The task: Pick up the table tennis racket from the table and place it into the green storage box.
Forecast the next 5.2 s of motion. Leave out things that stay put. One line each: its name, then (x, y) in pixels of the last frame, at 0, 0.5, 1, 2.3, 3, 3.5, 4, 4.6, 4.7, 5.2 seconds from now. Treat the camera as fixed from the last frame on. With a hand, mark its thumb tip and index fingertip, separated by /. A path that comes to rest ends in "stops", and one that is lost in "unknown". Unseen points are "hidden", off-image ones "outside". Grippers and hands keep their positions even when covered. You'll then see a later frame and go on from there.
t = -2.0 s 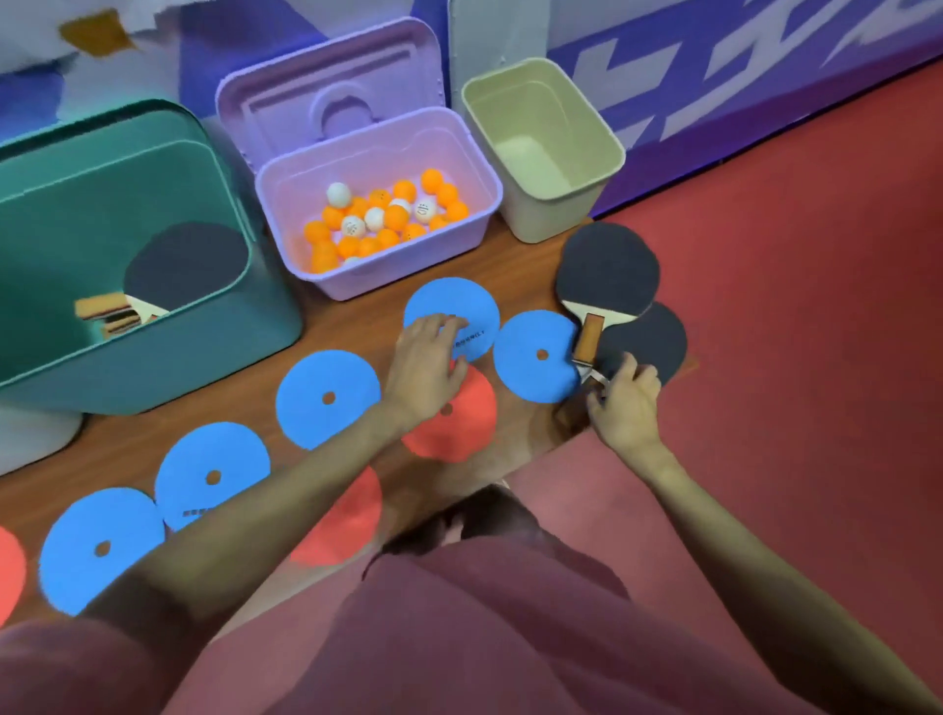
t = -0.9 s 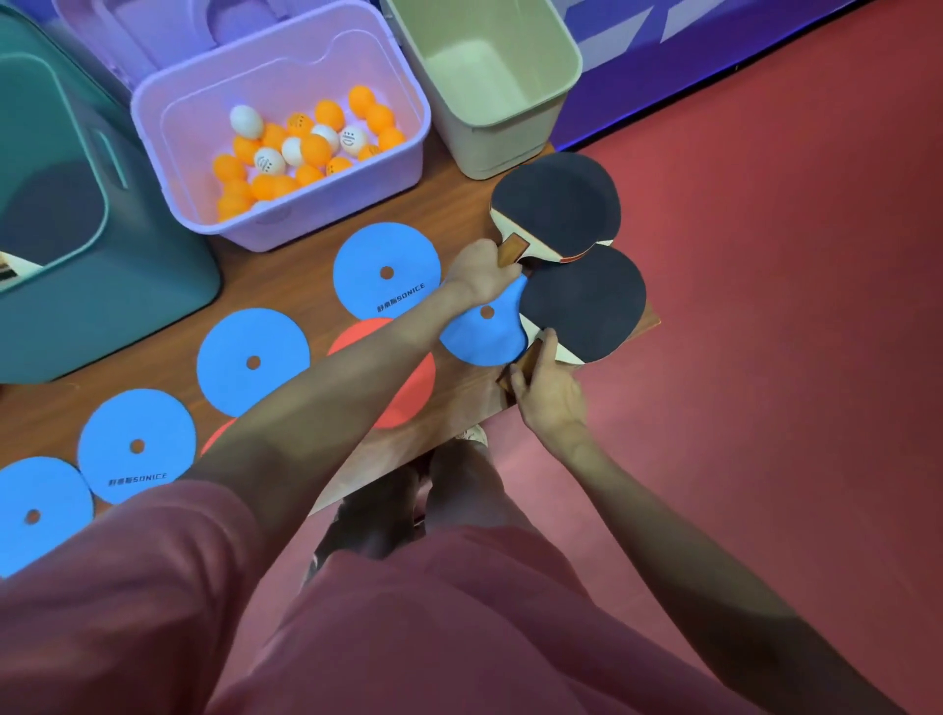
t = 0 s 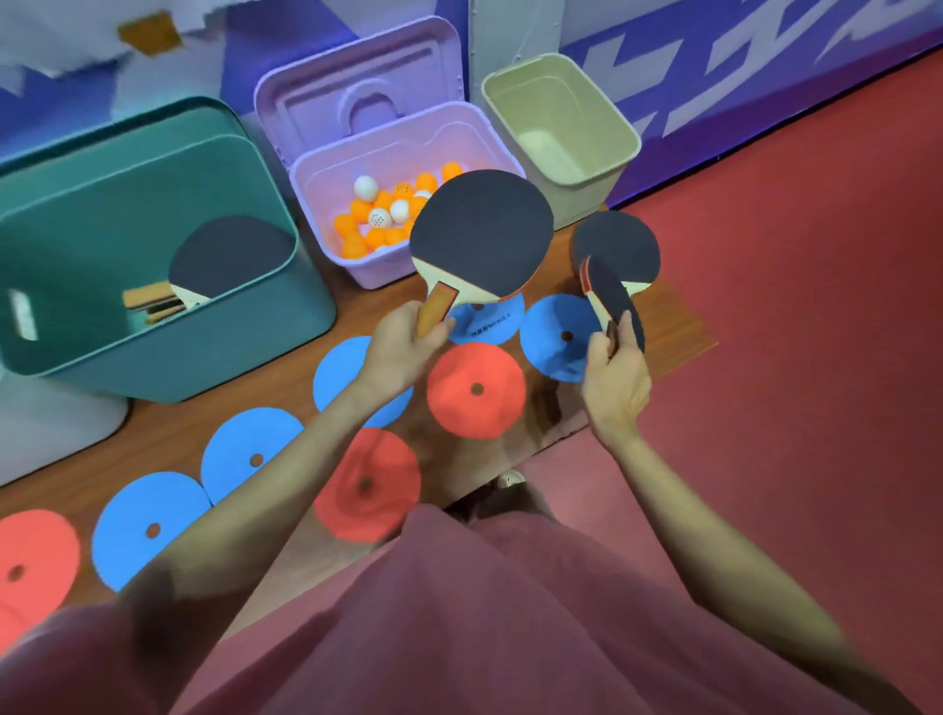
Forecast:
black table tennis racket: (476, 243) (228, 180) (193, 256) (190, 260) (190, 260) (190, 260) (190, 260) (190, 260) (190, 260) hidden
black table tennis racket: (611, 305) (422, 211) (252, 189) (225, 263) (215, 261) (215, 261) (215, 261) (215, 261) (215, 261) hidden
black table tennis racket: (617, 254) (617, 254) (617, 254) (617, 254) (617, 254) (610, 263) (561, 279) (334, 193) (272, 178) (191, 232)
left hand: (447, 319)/(429, 334) (208, 268)/(182, 285) (137, 295)/(113, 302) (21, 287)/(27, 262) (400, 315)/(405, 287) (501, 318)/(505, 288) (485, 292)/(476, 312) (284, 239)/(293, 233) (208, 223)/(223, 209) (93, 184)/(125, 180)
right hand: (608, 338)/(635, 311) (397, 298)/(427, 242) (233, 272)/(251, 212) (146, 302)/(172, 282) (558, 334)/(583, 298) (603, 322)/(632, 310) (586, 338)/(601, 334) (366, 315)/(387, 278) (321, 326)/(326, 267) (261, 317)/(252, 254)

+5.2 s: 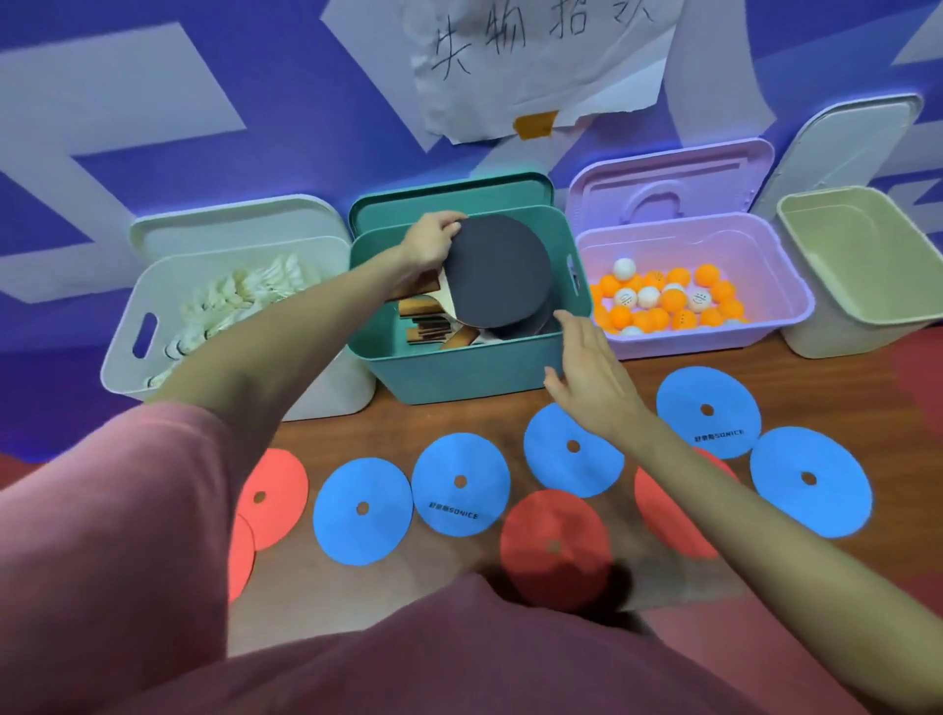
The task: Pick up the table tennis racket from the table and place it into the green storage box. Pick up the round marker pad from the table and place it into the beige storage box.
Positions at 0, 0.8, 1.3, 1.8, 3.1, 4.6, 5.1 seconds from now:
red round marker pad: (556, 547) (556, 547) (560, 548) (618, 499) hidden hidden hidden
red round marker pad: (681, 509) (681, 509) (681, 509) (681, 509) (659, 491) hidden hidden
blue round marker pad: (809, 479) (809, 479) (809, 479) (809, 479) (809, 479) (655, 468) (617, 480)
blue round marker pad: (707, 411) (707, 411) (707, 411) (707, 411) (707, 411) (707, 411) (677, 413)
left hand: (453, 226)/(468, 226) (500, 367)/(511, 365) (483, 518)/(486, 505) (591, 488)/(592, 493) (591, 448)/(625, 458) (662, 434)/(663, 440) (599, 438)/(616, 439)
right hand: (553, 370)/(563, 315) (567, 517)/(582, 482) (591, 517)/(595, 505) (671, 492)/(667, 478) (713, 468)/(697, 458) (707, 470)/(705, 467) unknown

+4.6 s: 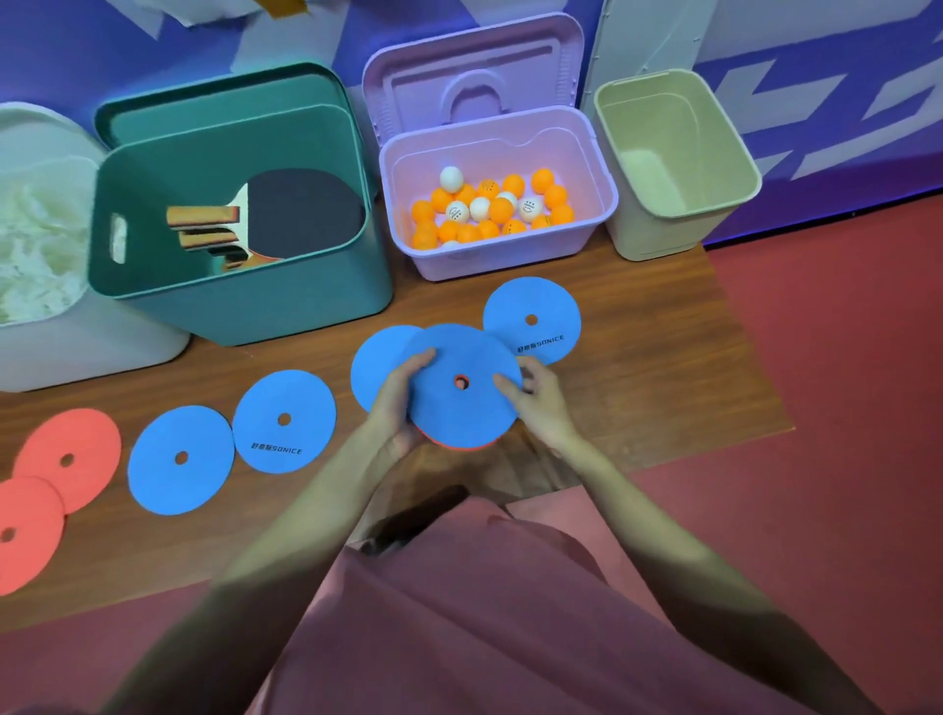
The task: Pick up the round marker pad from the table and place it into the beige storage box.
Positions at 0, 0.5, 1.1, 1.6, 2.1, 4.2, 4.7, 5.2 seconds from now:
blue round marker pad: (463, 383) (409, 399) (383, 407) hidden hidden hidden hidden hidden
blue round marker pad: (532, 320) (499, 326) (455, 334) (367, 432) (295, 451) hidden hidden hidden
blue round marker pad: (382, 363) (382, 363) (382, 363) (382, 363) (393, 375) (65, 526) hidden hidden
blue round marker pad: (284, 420) (284, 420) (284, 420) (284, 420) (284, 420) (86, 447) (48, 534) outside
left hand: (437, 347)/(453, 354) (369, 359)/(393, 358) (336, 373)/(362, 367) (298, 418)/(331, 401) (219, 437)/(249, 424) outside/(47, 466) outside/(26, 498) outside

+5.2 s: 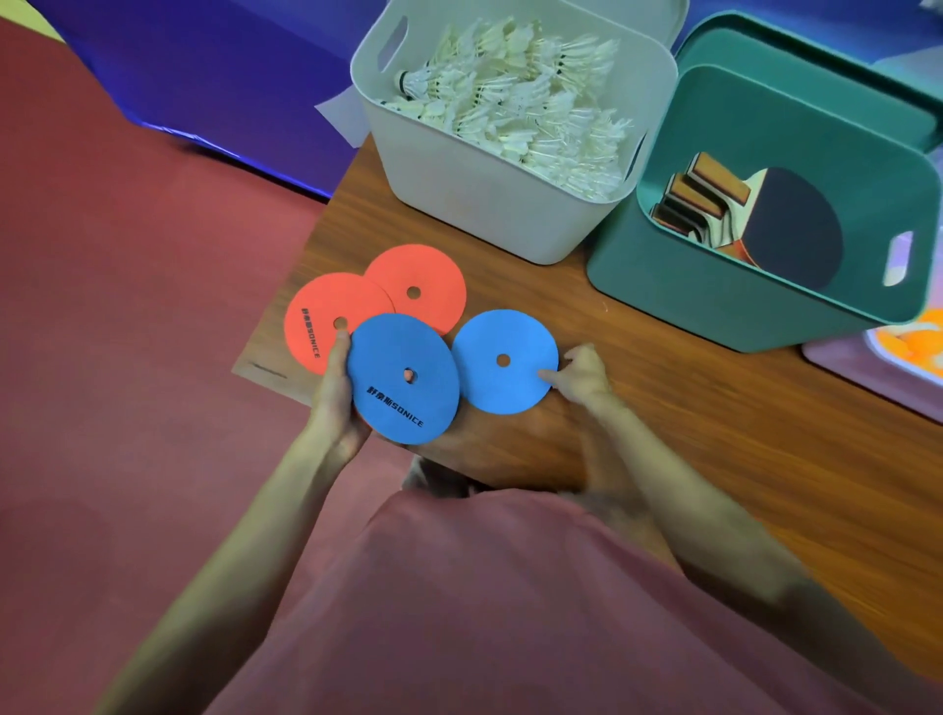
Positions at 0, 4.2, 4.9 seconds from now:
red round marker pad: (415, 290) (415, 290) (463, 302)
right hand: (539, 373)/(559, 369) (428, 294)/(455, 281) unknown

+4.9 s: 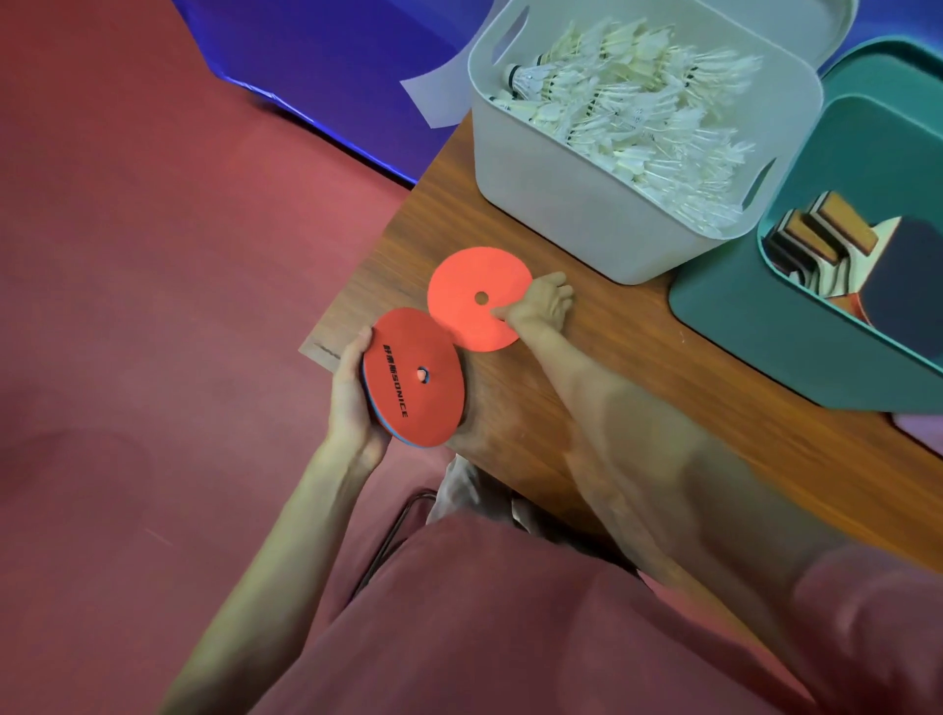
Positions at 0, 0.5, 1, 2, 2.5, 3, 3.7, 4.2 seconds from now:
red round marker pad: (540, 317) (580, 332) (659, 419) (875, 544) outside outside outside outside

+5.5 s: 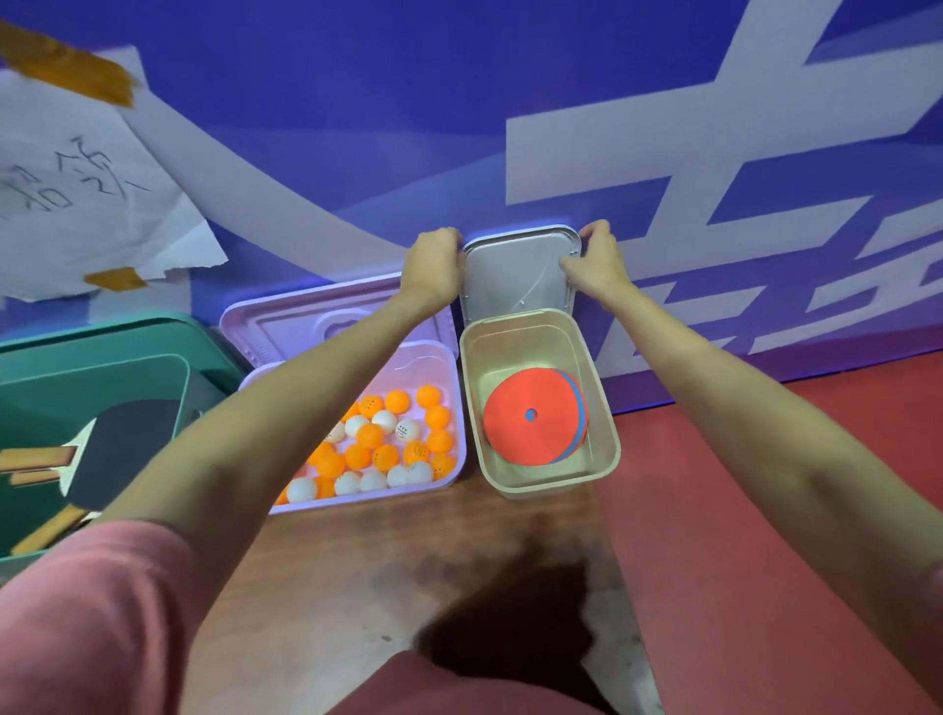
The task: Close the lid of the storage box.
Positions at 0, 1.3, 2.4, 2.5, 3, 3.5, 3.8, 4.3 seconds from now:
pale gray box lid: (519, 273) (538, 379) (536, 401) stops
left hand: (447, 257)/(450, 265) (484, 427)/(478, 435) (484, 460)/(471, 477) (486, 461)/(478, 480) (498, 469)/(468, 429) (497, 464)/(477, 354) (498, 466)/(480, 357) (449, 419)/(431, 360)
right hand: (566, 263)/(581, 241) (614, 411)/(611, 385) (617, 446)/(608, 413) (618, 447)/(607, 417) (610, 432)/(614, 425) (544, 363)/(543, 325) (535, 364)/(539, 326) (513, 363)/(520, 319)

